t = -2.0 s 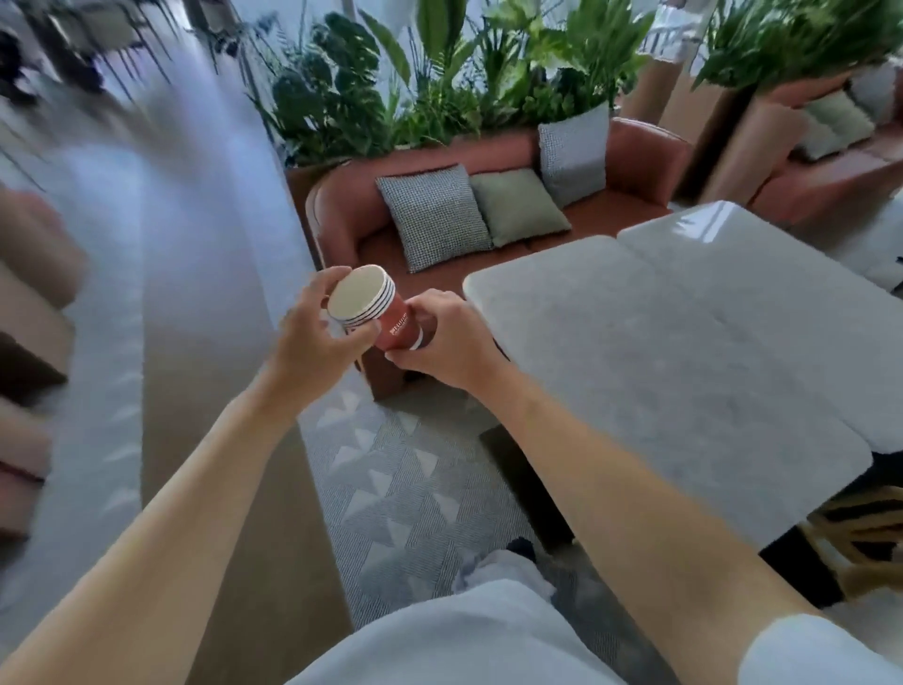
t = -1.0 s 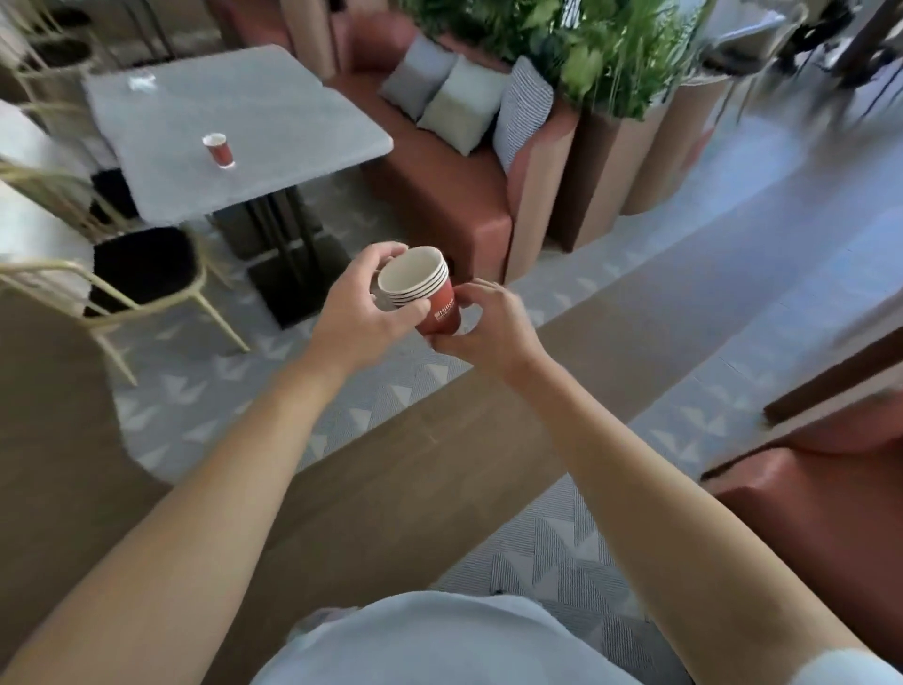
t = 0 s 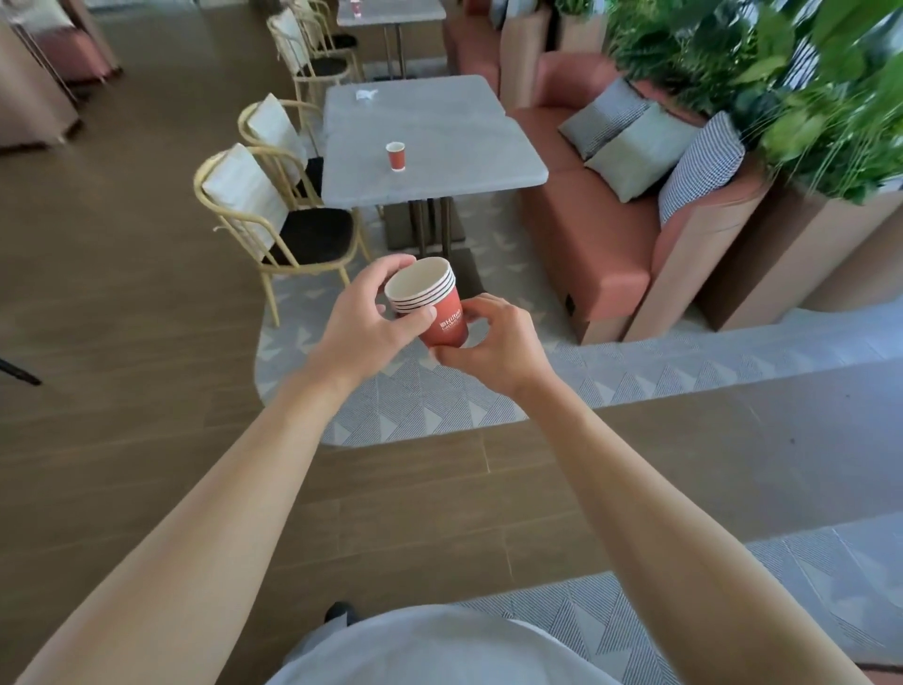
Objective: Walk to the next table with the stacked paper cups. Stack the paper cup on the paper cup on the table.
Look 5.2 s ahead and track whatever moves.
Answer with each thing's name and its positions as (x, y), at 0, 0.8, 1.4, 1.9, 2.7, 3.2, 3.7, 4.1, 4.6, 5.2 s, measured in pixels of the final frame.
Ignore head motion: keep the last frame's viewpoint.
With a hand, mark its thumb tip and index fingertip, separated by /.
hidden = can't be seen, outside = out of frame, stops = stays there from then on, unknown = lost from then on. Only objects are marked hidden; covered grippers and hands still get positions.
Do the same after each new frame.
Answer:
stack of red paper cups: (429, 299) (295, 238) (167, 240) (259, 170) (393, 122) (364, 99) (337, 88) (350, 92) (370, 81) (368, 122)
left hand: (432, 307)/(418, 260) (280, 236)/(286, 202) (151, 233)/(153, 216) (255, 159)/(249, 146) (393, 108)/(389, 102) (361, 87)/(359, 79) (334, 81)/(329, 71) (347, 81)/(342, 77) (374, 85)/(365, 72) (374, 126)/(364, 116)
right hand: (435, 352)/(450, 318) (297, 286)/(324, 261) (185, 280)/(205, 256) (271, 204)/(277, 182) (398, 153)/(406, 140) (369, 125)/(380, 115) (343, 109)/(355, 101) (358, 114)/(366, 104) (405, 111)/(406, 102) (405, 140)/(403, 128)

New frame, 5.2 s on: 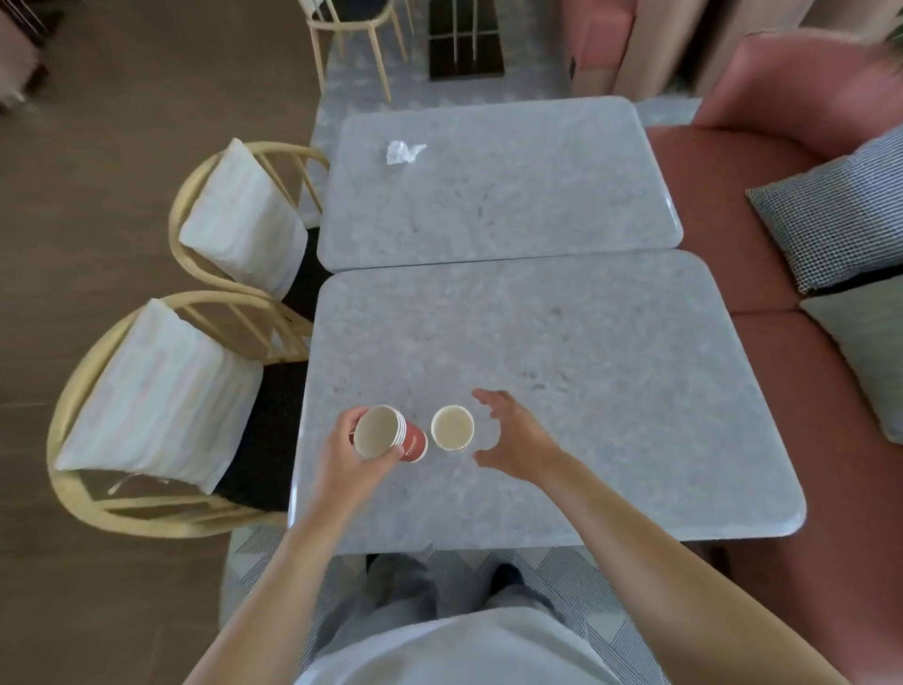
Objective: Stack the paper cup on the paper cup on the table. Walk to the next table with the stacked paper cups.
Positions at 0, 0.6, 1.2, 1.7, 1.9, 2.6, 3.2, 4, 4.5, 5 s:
stack of red paper cups: (388, 435) (359, 419) (447, 459) (489, 495) (496, 499) (492, 497) (480, 497) (493, 489) (548, 393) (554, 163)
single red paper cup: (451, 428) (445, 430) (484, 481) (509, 516) (515, 518) (509, 500) (503, 503) (516, 502) hidden hidden
left hand: (401, 449)/(377, 413) (366, 433)/(340, 395) (460, 479)/(442, 432) (491, 517)/(486, 470) (496, 522)/(491, 473) (499, 526)/(487, 471) (488, 521)/(472, 484) (499, 509)/(482, 470) (565, 418)/(544, 364) (611, 177)/(551, 74)
right hand: (477, 458)/(475, 394) (439, 457)/(446, 416) (471, 508)/(487, 463) (501, 543)/(514, 491) (506, 545)/(512, 497) (517, 517)/(507, 480) (501, 512)/(496, 482) (513, 517)/(508, 479) (551, 433)/(559, 387) (546, 257)/(563, 179)

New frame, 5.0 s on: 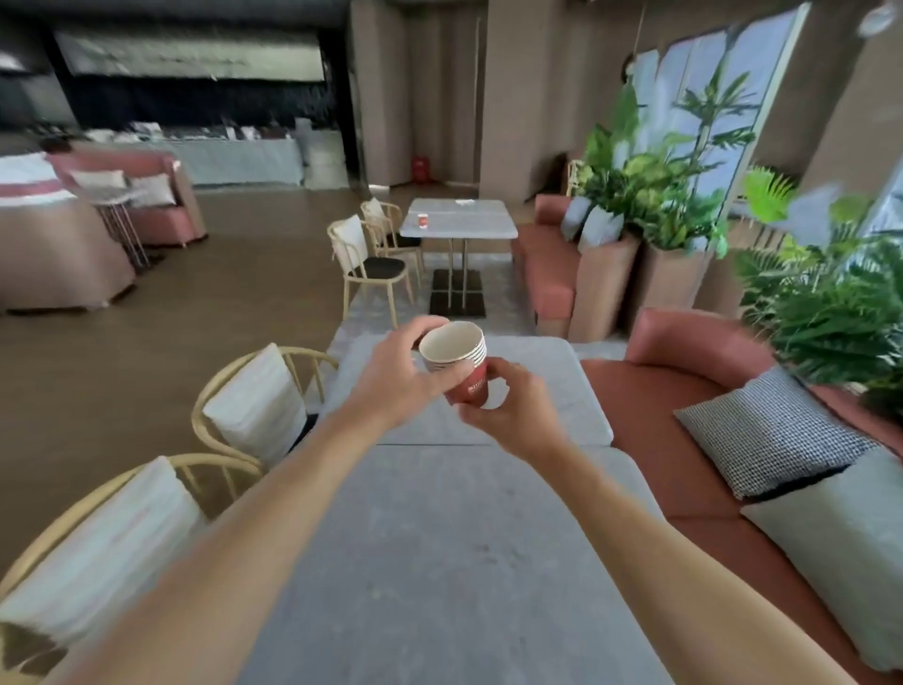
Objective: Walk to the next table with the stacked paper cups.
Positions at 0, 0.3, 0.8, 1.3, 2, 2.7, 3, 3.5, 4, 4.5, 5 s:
stack of red paper cups: (457, 359) (400, 324) (361, 345) (53, 467) hidden hidden outside outside outside outside outside
left hand: (473, 363)/(452, 323) (413, 324)/(393, 285) (369, 337)/(355, 301) (41, 476)/(25, 413) unknown
right hand: (459, 410)/(470, 369) (401, 380)/(413, 343) (365, 401)/(380, 356) (76, 540)/(107, 462) unknown

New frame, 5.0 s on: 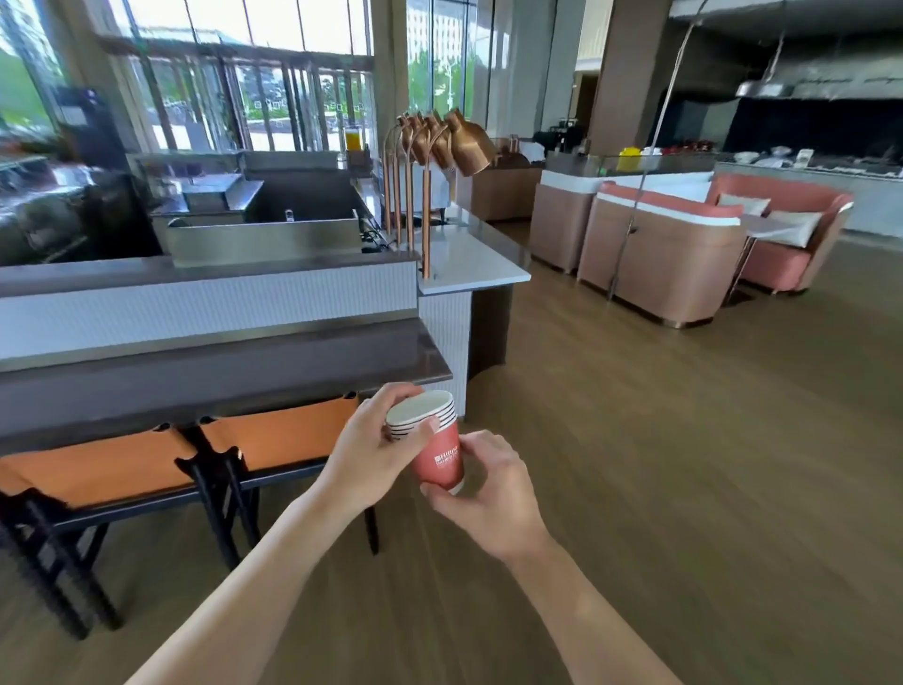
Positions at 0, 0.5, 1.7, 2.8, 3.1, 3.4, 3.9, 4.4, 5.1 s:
stack of red paper cups: (429, 438) (563, 359) (777, 358) outside outside outside outside outside outside
left hand: (432, 420)/(424, 394) (564, 349)/(559, 329) (781, 334)/(803, 329) outside outside outside outside outside outside
right hand: (423, 488)/(440, 450) (561, 396)/(568, 373) (756, 385)/(788, 385) outside outside outside outside outside outside

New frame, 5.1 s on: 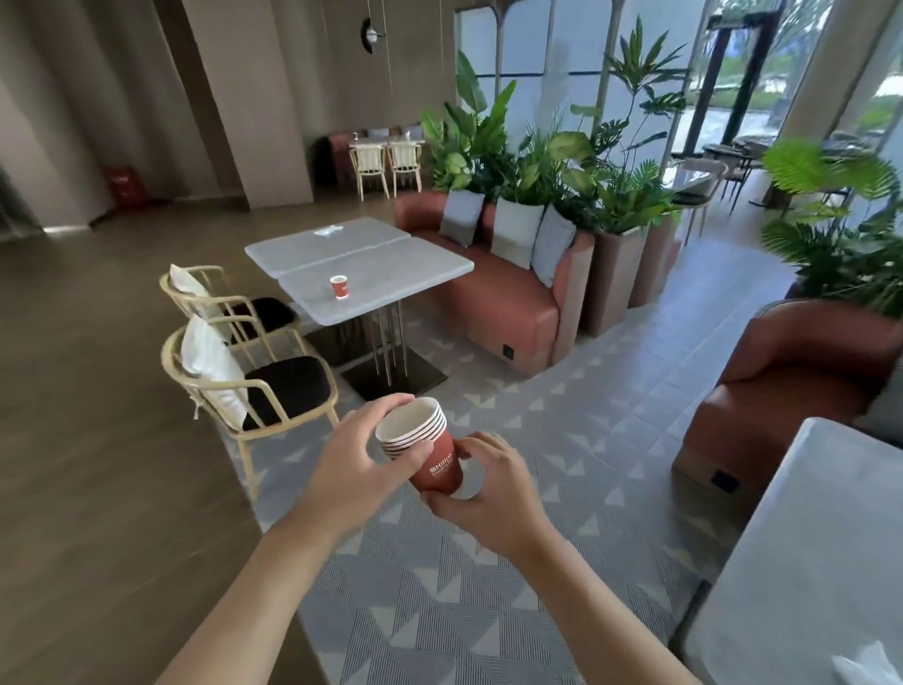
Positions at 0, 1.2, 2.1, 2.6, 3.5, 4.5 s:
stack of red paper cups: (420, 442) (530, 305) (595, 292) (726, 293) (837, 279) outside
left hand: (432, 442)/(414, 396) (531, 299)/(539, 282) (598, 281)/(603, 274) (734, 285)/(738, 277) (836, 269)/(860, 265) outside
right hand: (424, 493)/(441, 458) (524, 336)/(542, 321) (585, 315)/(604, 307) (712, 320)/(734, 312) (808, 296)/(841, 300) outside

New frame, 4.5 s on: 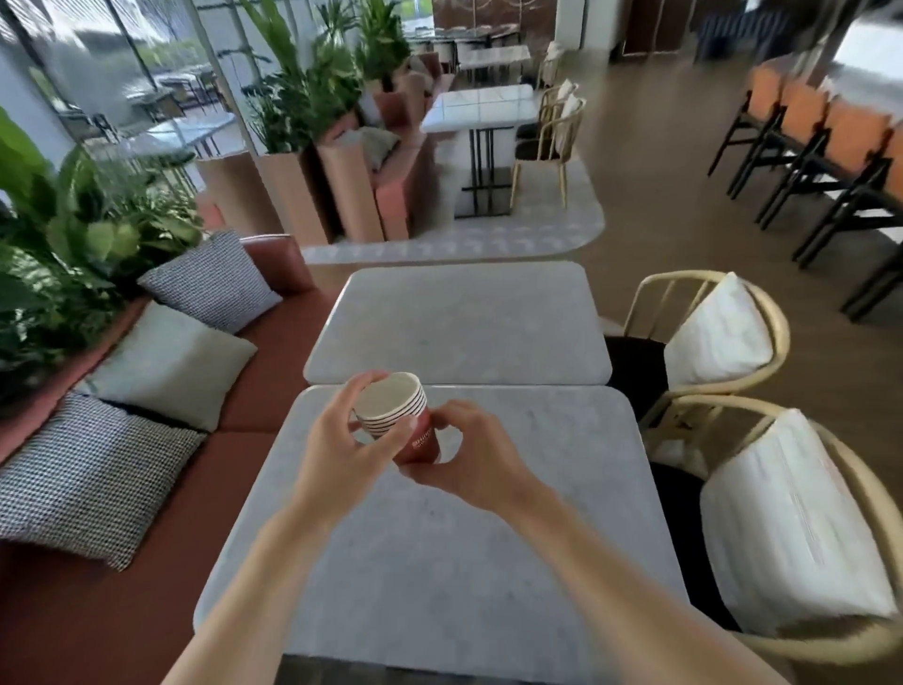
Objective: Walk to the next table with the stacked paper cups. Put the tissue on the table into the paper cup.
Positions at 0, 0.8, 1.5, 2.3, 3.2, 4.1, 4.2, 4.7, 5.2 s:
stack of red paper cups: (398, 415) (532, 431) (486, 511) (493, 548) (506, 558) (510, 559) (509, 558) (513, 554) (487, 514)
crumpled white tissue: (554, 529) (554, 529) (550, 526) (544, 557) (505, 559) (509, 559) (509, 561) (511, 560) (485, 522)
left hand: (417, 420)/(397, 376) (554, 442)/(538, 405) (500, 536)/(482, 490) (504, 573)/(489, 527) (512, 577)/(512, 549) (518, 578)/(511, 546) (518, 579)/(512, 547) (519, 574)/(513, 541) (494, 537)/(487, 498)
right hand: (405, 469)/(421, 431) (541, 476)/(548, 446) (557, 542)/(546, 497) (556, 556)/(543, 542) (506, 564)/(501, 559) (532, 579)/(499, 559) (523, 576)/(496, 558) (538, 573)/(513, 570) (542, 541)/(517, 515)

